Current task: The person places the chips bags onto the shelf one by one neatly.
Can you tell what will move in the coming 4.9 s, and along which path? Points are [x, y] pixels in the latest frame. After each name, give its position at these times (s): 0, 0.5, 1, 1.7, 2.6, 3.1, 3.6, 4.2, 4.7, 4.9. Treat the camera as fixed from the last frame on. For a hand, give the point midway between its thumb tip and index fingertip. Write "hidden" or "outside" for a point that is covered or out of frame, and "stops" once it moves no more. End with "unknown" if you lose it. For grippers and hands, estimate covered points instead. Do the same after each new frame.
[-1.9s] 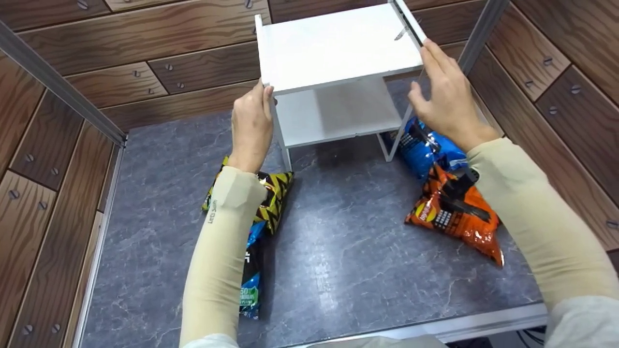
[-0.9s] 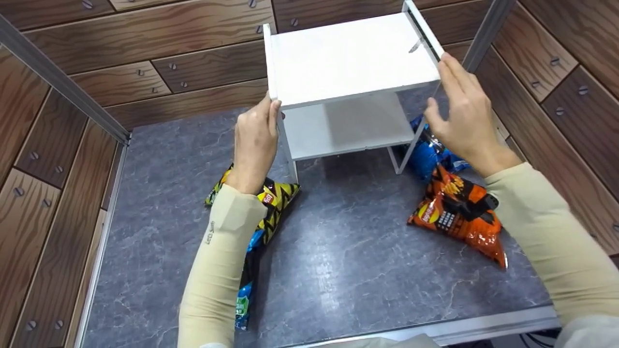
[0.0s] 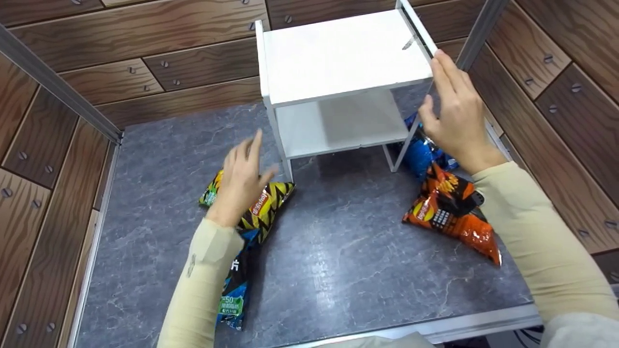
yellow and black chips bag: [249, 202] [246, 195] [243, 183] [236, 161] stops
left hand: [279, 155] [275, 223] [257, 208] [252, 181] [273, 87] [289, 105] [274, 102] [295, 99] [300, 104] [301, 104]
right hand: [435, 87] [434, 86] [434, 87] [435, 87] [434, 87] [435, 90] [438, 102] [441, 104] [453, 143] [459, 164]

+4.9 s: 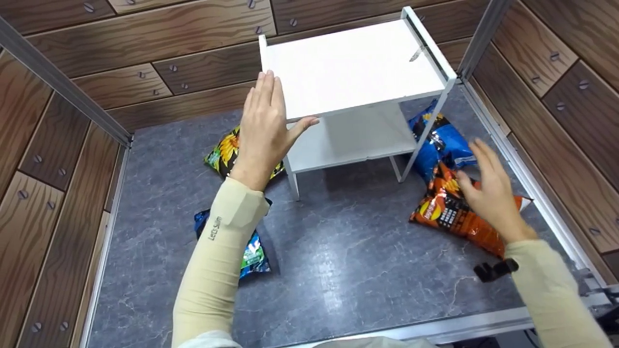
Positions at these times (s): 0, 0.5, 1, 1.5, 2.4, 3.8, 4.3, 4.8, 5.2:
orange chips bag: [464, 211] [466, 209] [467, 207] [467, 211] [456, 211] [455, 223] [457, 226] stops
right hand: [464, 163] [455, 213] [461, 214] [469, 209] [468, 206] [457, 212] [454, 226] [449, 235] [447, 237]

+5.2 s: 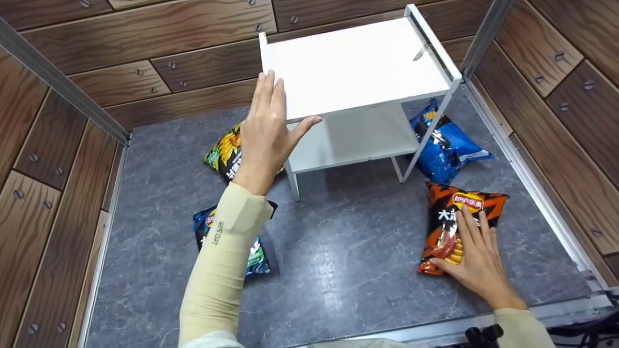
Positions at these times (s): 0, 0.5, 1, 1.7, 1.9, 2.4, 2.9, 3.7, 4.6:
orange chips bag: [460, 230] [458, 231] [462, 229] [456, 220] [455, 218] [461, 194] [475, 162] [497, 115] [502, 49]
right hand: [448, 239] [446, 249] [454, 243] [467, 233] [469, 229] [479, 207] [494, 176] [517, 129] [516, 63]

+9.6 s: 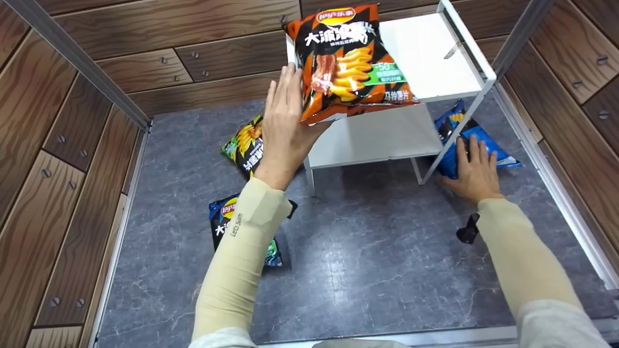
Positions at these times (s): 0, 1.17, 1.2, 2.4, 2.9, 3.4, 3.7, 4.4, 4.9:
blue chips bag: [471, 146] [472, 155] [473, 156] hidden [475, 166] [485, 171] stops
right hand: [454, 163] [478, 164] [479, 164] unknown

